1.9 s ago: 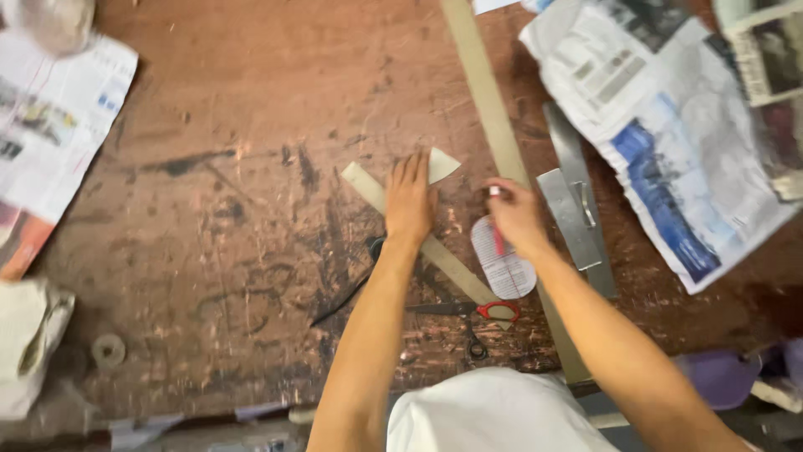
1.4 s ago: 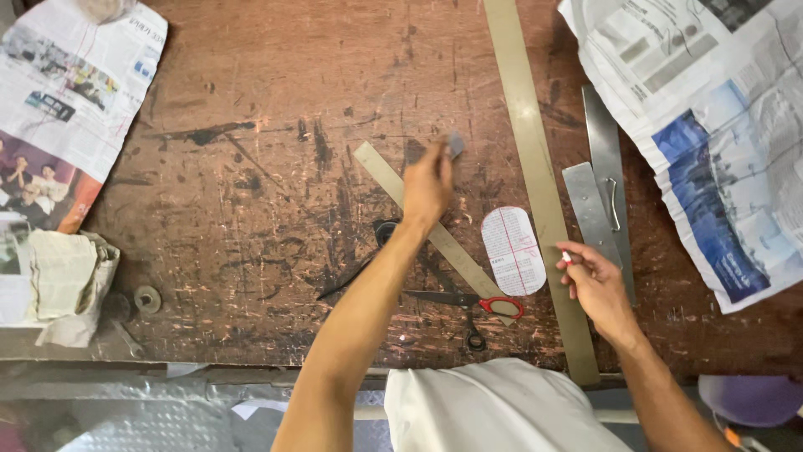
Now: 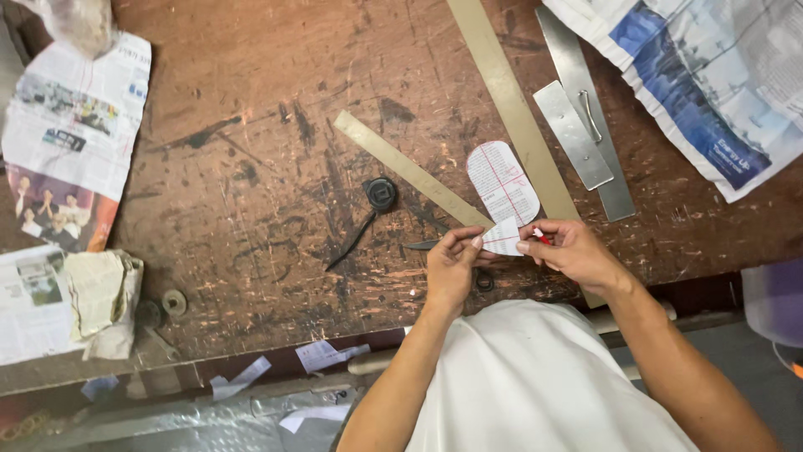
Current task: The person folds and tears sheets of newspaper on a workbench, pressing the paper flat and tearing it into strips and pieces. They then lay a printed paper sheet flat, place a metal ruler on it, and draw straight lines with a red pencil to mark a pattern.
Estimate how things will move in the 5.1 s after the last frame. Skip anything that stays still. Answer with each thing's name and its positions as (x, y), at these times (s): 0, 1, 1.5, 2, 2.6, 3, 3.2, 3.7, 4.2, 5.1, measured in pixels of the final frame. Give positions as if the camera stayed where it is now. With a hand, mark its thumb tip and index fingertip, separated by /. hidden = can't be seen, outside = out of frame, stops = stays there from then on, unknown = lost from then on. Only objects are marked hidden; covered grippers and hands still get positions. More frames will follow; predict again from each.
small triangular paper piece: (501, 239) (514, 195) (514, 195) (514, 195) (514, 195) (514, 195) (514, 195) (514, 195) (514, 195) hidden
red pencil: (543, 239) (567, 287) (558, 274) (583, 249) (709, 256) (750, 209) (769, 201) (782, 204) outside outside
short tan ruler: (415, 175) (415, 175) (430, 184) (499, 176) (716, 174) (754, 142) (779, 105) outside stops
red and black scissors: (477, 271) (477, 271) (467, 240) (548, 257) (671, 243) (701, 202) (722, 206) stops
black tape measure: (380, 193) (380, 193) (380, 193) (380, 193) (461, 140) (631, 178) (665, 168) (662, 175) stops
white newspaper sheet with blue advert: (703, 75) (703, 75) (703, 75) (703, 75) (703, 75) (703, 75) (703, 75) outside outside (509, 147)
left hand: (479, 240)/(482, 229) (445, 258)/(436, 223) (477, 251)/(458, 234) (405, 215)/(371, 205) (457, 147)/(458, 125) (637, 173)/(633, 136) (639, 182)/(631, 144) (513, 207)/(487, 186) (619, 85)/(609, 85) (399, 240)/(384, 224)
right hand: (523, 250)/(518, 243) (500, 253)/(524, 221) (488, 254)/(503, 239) (562, 270)/(564, 262) (670, 264)/(659, 261) (702, 212)/(699, 208) (720, 200)/(727, 185) (764, 135)/(764, 145) outside (784, 112)/(800, 98)

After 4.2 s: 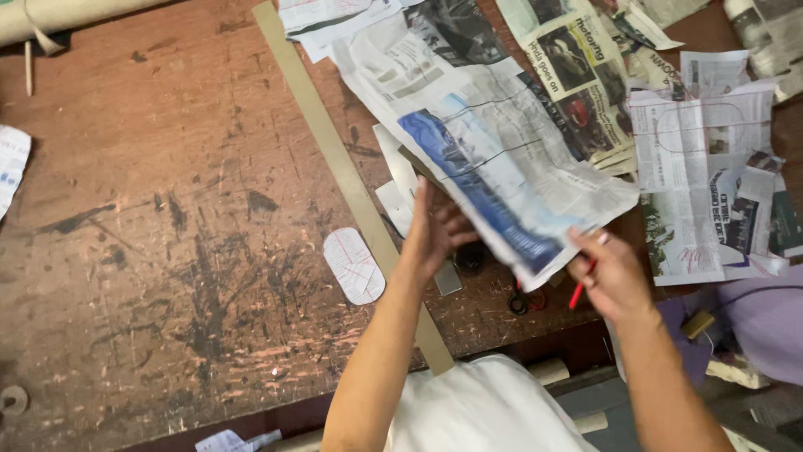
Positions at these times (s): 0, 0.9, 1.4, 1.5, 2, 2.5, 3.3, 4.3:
red pencil: (582, 284) (587, 253) (579, 230) stops
white newspaper sheet with blue advert: (483, 138) (343, 236) (357, 212) (355, 209) (355, 223) (355, 223) (355, 223) (347, 234)
stack of yellowed newspaper cutouts: hidden (443, 100) (441, 104) (439, 106) (417, 169) (413, 172) (429, 177) (347, 237)
left hand: (424, 190)/(434, 186) (273, 319)/(262, 303) (296, 316)/(285, 307) (296, 318)/(286, 309) (297, 250)/(289, 243) (306, 175)/(301, 177) (361, 168)/(363, 187) (292, 304)/(273, 301)
right hand: (577, 233)/(578, 240) (571, 206)/(579, 196) (485, 134)/(485, 129) (471, 143)/(476, 135) (472, 207)/(466, 200) (506, 176)/(505, 174) (468, 173)/(477, 151) (433, 203)/(432, 172)

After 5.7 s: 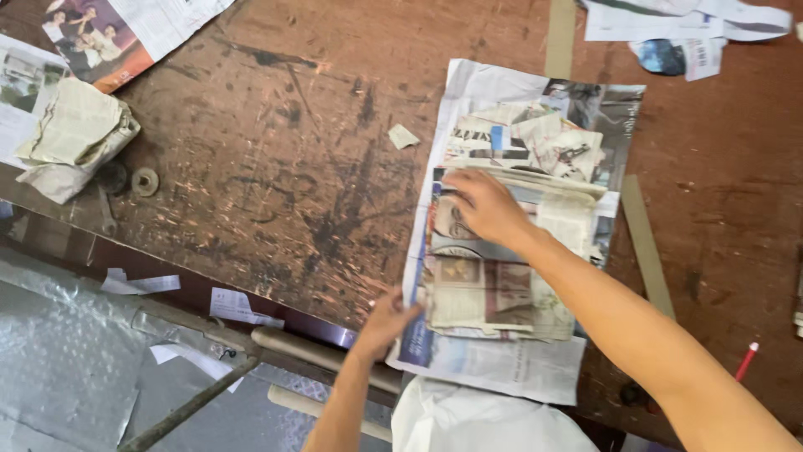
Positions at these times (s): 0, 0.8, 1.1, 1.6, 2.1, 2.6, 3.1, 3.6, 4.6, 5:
white newspaper sheet with blue advert: (514, 232) (517, 230) (510, 229) (506, 230) (512, 232) (512, 229) (492, 232) (483, 233) (491, 232) (505, 198)
stack of yellowed newspaper cutouts: (512, 223) (517, 228) (509, 230) (493, 230) (496, 227) (495, 224) (479, 227) (476, 222) (490, 173) (510, 159)
small yellowed paper scrap: (403, 136) (489, 242) (487, 238) (487, 238) (487, 238) hidden hidden hidden hidden hidden
left hand: (422, 306)/(422, 296) (431, 243)/(419, 217) (453, 220)/(440, 208) (448, 214)/(435, 189) (460, 218)/(439, 177) (568, 251)/(605, 230) (555, 256)/(575, 220) (546, 251)/(567, 221) (544, 226)/(558, 218) (488, 95)/(493, 85)
right hand: (455, 200)/(447, 181) (519, 255)/(519, 228) (565, 248)/(591, 240) (587, 263)/(607, 254) (546, 267)/(559, 242) (553, 279)/(555, 255) (514, 408)/(537, 382) (481, 424)/(495, 382) (548, 286)/(582, 261) (553, 274)/(588, 248)

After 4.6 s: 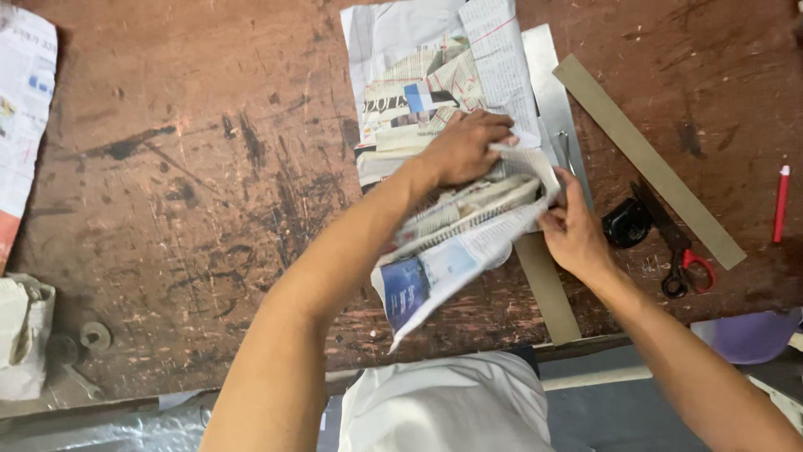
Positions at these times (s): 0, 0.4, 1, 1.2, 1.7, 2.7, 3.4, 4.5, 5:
white newspaper sheet with blue advert: (452, 188) (446, 147) (453, 133) (454, 132) (444, 142) (431, 201) (424, 224) (422, 197) (422, 193)
stack of yellowed newspaper cutouts: (420, 126) (432, 98) (442, 81) (443, 74) (433, 84) hidden hidden hidden hidden
left hand: (501, 155)/(512, 137) (348, 60)/(353, 41) (406, 196)/(376, 178) (407, 188)/(366, 168) (393, 168)/(366, 163) (348, 185)/(331, 140) (339, 203)/(351, 181) (413, 189)/(409, 169) (422, 177)/(420, 154)
right hand: (535, 216)/(558, 170) (534, 201)/(556, 155) (530, 193)/(549, 171) (526, 153)/(550, 146) (529, 144)/(546, 124) (499, 159)/(490, 145) (536, 228)/(481, 204) (485, 215)/(488, 198) (473, 211)/(481, 176)

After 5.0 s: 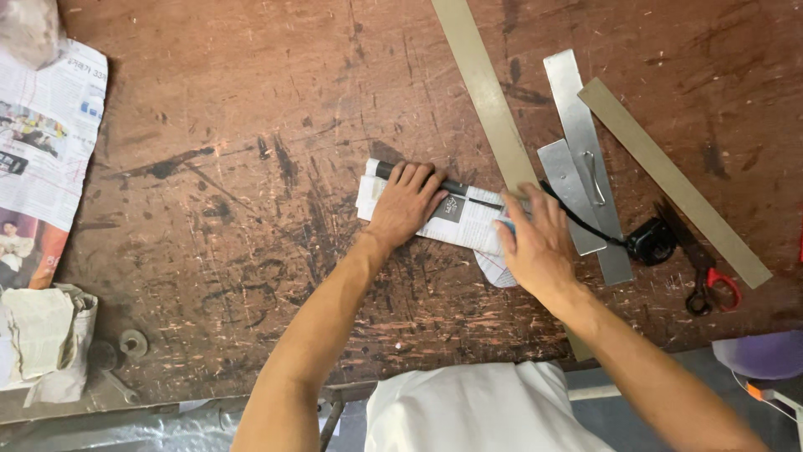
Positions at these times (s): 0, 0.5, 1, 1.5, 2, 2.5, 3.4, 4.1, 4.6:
white newspaper sheet with blue advert: (445, 210) (444, 212) (445, 231) (450, 215) (436, 203) (453, 188) (427, 204) (692, 169) outside
left hand: (445, 194)/(443, 171) (444, 261)/(435, 208) (395, 285)/(419, 250) (429, 231)/(422, 222) (444, 215)/(427, 199) (449, 180)/(447, 147) (422, 206)/(409, 190) (658, 101)/(637, 92) outside
right hand: (497, 228)/(505, 194) (476, 258)/(491, 209) (486, 292)/(483, 272) (478, 275)/(472, 251) (489, 222)/(472, 200) (468, 205)/(467, 159) (681, 232)/(686, 213) (704, 222)/(693, 192) (733, 28)/(728, 7)

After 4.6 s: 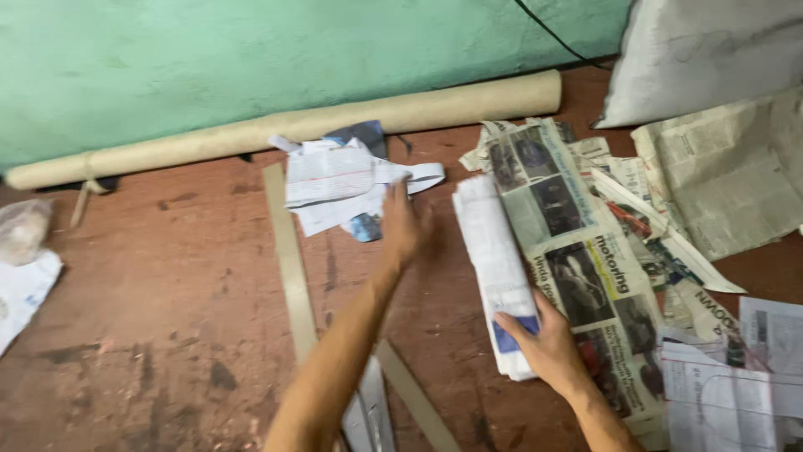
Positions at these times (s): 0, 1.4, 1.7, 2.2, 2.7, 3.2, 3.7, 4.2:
white newspaper sheet with blue advert: (497, 276) (475, 180) (475, 180) (475, 180) (475, 180) hidden hidden hidden
yellowed motoring newspaper sheet: (580, 276) (577, 272) (578, 275) (545, 271) (498, 337) (480, 334) (460, 340) (441, 361)
newspaper with red car advert: hidden hidden hidden (597, 278) (589, 317) (648, 329) (630, 325) (616, 332)
left hand: (431, 206)/(409, 177) (427, 348)/(424, 322) (424, 412)/(421, 386) (555, 378)/(517, 336) (444, 380)/(453, 374) (384, 427)/(390, 416) outside/(371, 439) outside
right hand: (497, 319)/(505, 296) (640, 298)/(676, 282) (632, 310)/(643, 286) (556, 359)/(549, 341) (616, 378)/(620, 352) (699, 388)/(704, 368) (698, 391)/(710, 371) (692, 388)/(705, 366)

